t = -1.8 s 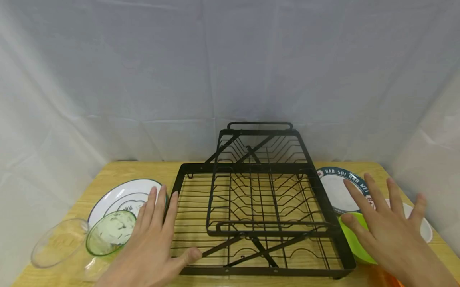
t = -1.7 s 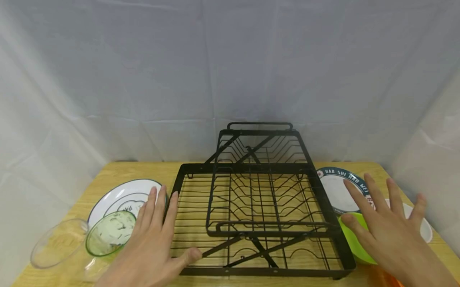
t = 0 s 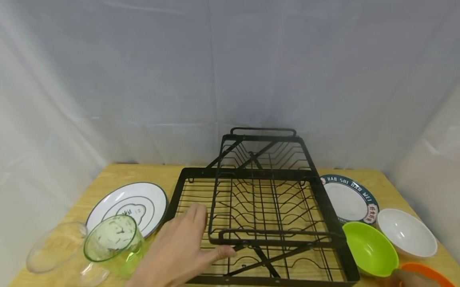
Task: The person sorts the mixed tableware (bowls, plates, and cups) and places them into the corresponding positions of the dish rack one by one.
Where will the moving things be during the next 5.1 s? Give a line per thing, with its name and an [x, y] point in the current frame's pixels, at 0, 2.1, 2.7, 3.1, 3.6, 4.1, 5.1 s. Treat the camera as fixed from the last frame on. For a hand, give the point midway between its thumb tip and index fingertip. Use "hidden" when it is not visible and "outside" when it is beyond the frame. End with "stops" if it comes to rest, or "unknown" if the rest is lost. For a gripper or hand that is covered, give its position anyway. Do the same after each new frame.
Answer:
orange bowl: [428, 277] hidden hidden hidden [387, 233] [374, 227] [338, 223]
left hand: [214, 236] [219, 219] [219, 220] [218, 217] stops

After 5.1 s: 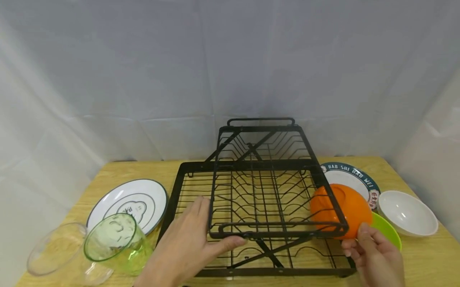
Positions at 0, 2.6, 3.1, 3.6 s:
orange bowl: [341, 211] [302, 206] stops
right hand: [347, 222] [299, 195] [306, 202] [314, 212]

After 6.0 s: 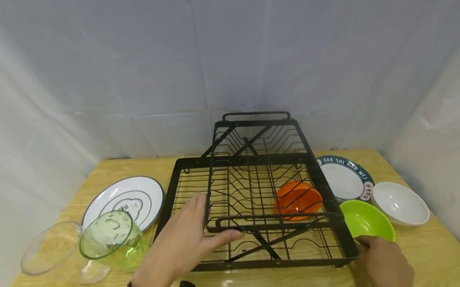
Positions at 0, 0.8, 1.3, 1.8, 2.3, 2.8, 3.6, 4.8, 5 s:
lime green bowl: hidden [364, 220] [370, 211] [370, 205] [364, 203] [360, 202] [366, 207] [307, 214] [308, 213]

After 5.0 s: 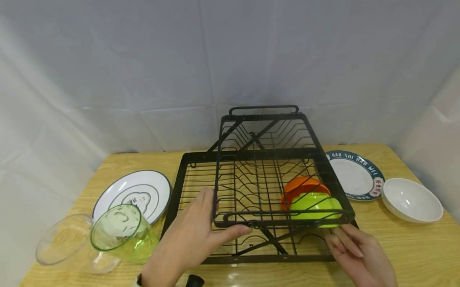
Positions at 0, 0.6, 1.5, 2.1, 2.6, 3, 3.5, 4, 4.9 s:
white bowl: [412, 200] [412, 200] [412, 200] [412, 200] [412, 200] [412, 199] [413, 206] [413, 213] [405, 212]
left hand: [222, 201] [221, 201] [221, 200] [221, 200] [221, 200] [223, 211] [222, 217] stops
right hand: [329, 210] [330, 215] [322, 208] [355, 211] [396, 215] [393, 218] [389, 217] [393, 220] [406, 220]

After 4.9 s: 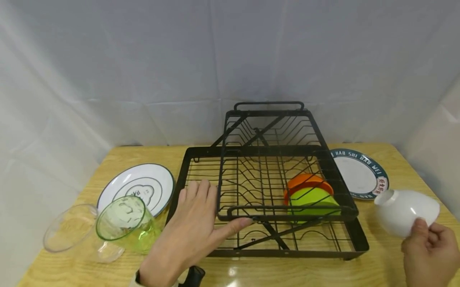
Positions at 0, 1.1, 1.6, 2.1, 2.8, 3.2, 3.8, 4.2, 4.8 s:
white bowl: [408, 212] [376, 212] [364, 222] [335, 224] [323, 221] [320, 221] stops
right hand: [408, 220] [401, 219] [392, 229] [360, 225] [338, 220] [336, 219] [333, 229] [360, 213] [355, 202]

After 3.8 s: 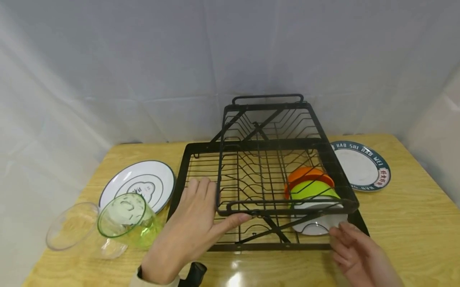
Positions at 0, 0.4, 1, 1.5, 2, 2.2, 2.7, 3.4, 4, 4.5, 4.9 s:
white plate with teal lettered rim: [357, 166] [357, 166] [357, 166] [357, 167] [360, 170] [360, 172] [363, 171] [368, 169] [371, 164] [371, 160] [377, 153]
right hand: [335, 222] [362, 206] [356, 195] [355, 195] [356, 196] [357, 193] [361, 187] [368, 186] [370, 181] [373, 178] [379, 175]

